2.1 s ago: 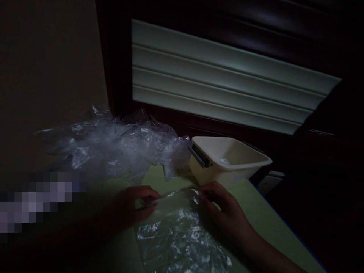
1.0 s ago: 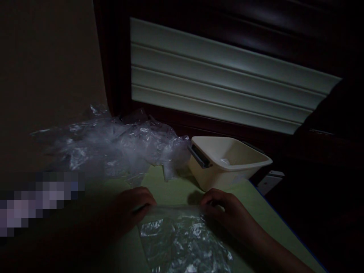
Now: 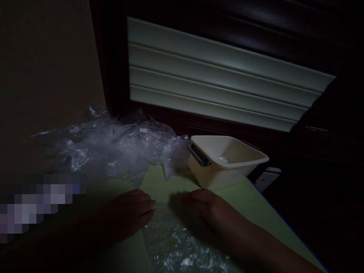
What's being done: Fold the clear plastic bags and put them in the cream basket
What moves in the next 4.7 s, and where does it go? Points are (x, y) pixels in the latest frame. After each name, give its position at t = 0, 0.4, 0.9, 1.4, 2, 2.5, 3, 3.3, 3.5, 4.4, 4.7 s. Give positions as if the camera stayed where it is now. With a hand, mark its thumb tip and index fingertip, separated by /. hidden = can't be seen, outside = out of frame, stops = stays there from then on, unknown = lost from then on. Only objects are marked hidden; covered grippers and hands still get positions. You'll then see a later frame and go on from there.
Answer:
clear plastic bag: (180, 241) (179, 246) (185, 245) (181, 238) (182, 231) (182, 232) (183, 235) (180, 237) (167, 235) (170, 238) (164, 243)
left hand: (150, 209)/(151, 217) (151, 210)/(152, 215) (149, 208)/(151, 218) (150, 205)/(158, 194) (152, 208)/(154, 210) (148, 213)/(155, 204) (149, 209)/(154, 217) (153, 210)/(155, 218) (155, 212)/(155, 218) (138, 245)/(161, 239) (134, 242)/(157, 240)
right hand: (190, 214)/(175, 213) (186, 225)/(173, 223) (201, 205)/(196, 211) (199, 200)/(199, 207) (196, 209)/(193, 191) (200, 210)/(195, 205) (205, 212)/(199, 211) (207, 208)/(188, 193) (176, 266)/(167, 215) outside/(169, 230) outside/(161, 214)

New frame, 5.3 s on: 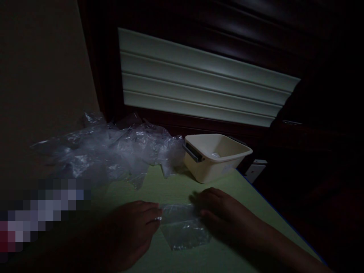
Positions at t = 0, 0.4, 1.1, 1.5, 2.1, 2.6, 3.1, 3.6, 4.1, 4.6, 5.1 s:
clear plastic bag: (183, 225) (182, 225) (173, 213) (173, 215) (174, 215) (166, 215) (166, 218) (162, 220) (171, 217) (162, 215) (166, 225)
left hand: (148, 230)/(162, 230) (155, 222)/(165, 210) (153, 210)/(161, 198) (154, 213)/(162, 205) (149, 210)/(159, 212) (155, 210)/(156, 225) (155, 221)/(163, 224) (131, 250)/(158, 229) (132, 252)/(158, 228) (131, 252)/(157, 230) (131, 252)/(162, 238)
right hand: (202, 215)/(193, 200) (195, 220)/(194, 211) (190, 211)/(178, 197) (188, 209)/(180, 204) (195, 209)/(185, 204) (167, 262)/(164, 209) (173, 244)/(163, 218) outside/(160, 215) (189, 254)/(185, 212) (170, 234)/(163, 231) (182, 217)/(167, 222)

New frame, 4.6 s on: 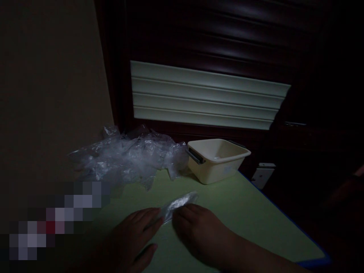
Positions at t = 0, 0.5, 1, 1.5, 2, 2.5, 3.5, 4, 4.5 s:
clear plastic bag: (171, 210) (174, 218) (179, 210) (178, 208) (177, 206) stops
left hand: (146, 240)/(167, 221) (147, 238)/(171, 227) (162, 228)/(179, 225) (167, 219)/(175, 219) (167, 221)/(175, 222) (168, 216)/(172, 212) (167, 214)/(172, 220) (167, 213)/(173, 220) (166, 215)/(177, 217)
right hand: (178, 226)/(171, 224) (188, 212)/(175, 217) (188, 220)/(180, 220) (189, 215)/(183, 222) (186, 218)/(181, 219) (184, 213)/(184, 217) (185, 218)/(179, 218) (186, 216)/(179, 213) (186, 210)/(176, 207)

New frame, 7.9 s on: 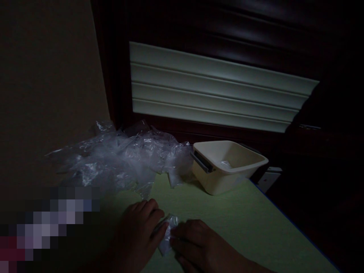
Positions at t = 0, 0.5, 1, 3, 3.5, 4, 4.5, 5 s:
clear plastic bag: (168, 234) (170, 237) (178, 237) (222, 162) (220, 172) hidden hidden hidden
left hand: (161, 220)/(163, 226) (159, 224)/(163, 235) (163, 233)/(171, 229) unknown
right hand: (177, 255)/(168, 247) (180, 252)/(174, 218) (187, 237)/(178, 236) (224, 163)/(226, 161) (227, 178)/(229, 172) unknown

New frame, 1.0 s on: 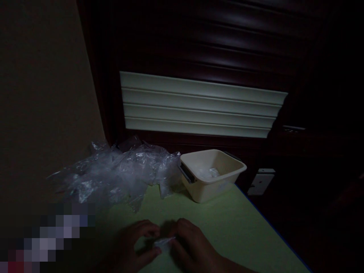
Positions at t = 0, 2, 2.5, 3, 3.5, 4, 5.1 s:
clear plastic bag: (164, 244) (209, 172) (207, 181) hidden hidden hidden hidden
right hand: (171, 243)/(164, 243) (211, 172)/(212, 171) (213, 187)/(215, 181) unknown

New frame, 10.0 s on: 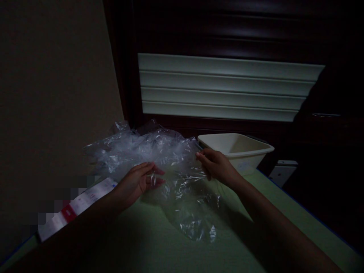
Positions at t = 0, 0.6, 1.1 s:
clear plastic bag: (187, 196) (191, 218) (193, 224)
left hand: (154, 165)/(156, 169) (165, 185)/(170, 185) (170, 197)/(171, 196)
right hand: (194, 156)/(197, 163) (189, 176)/(189, 174) (183, 189)/(183, 191)

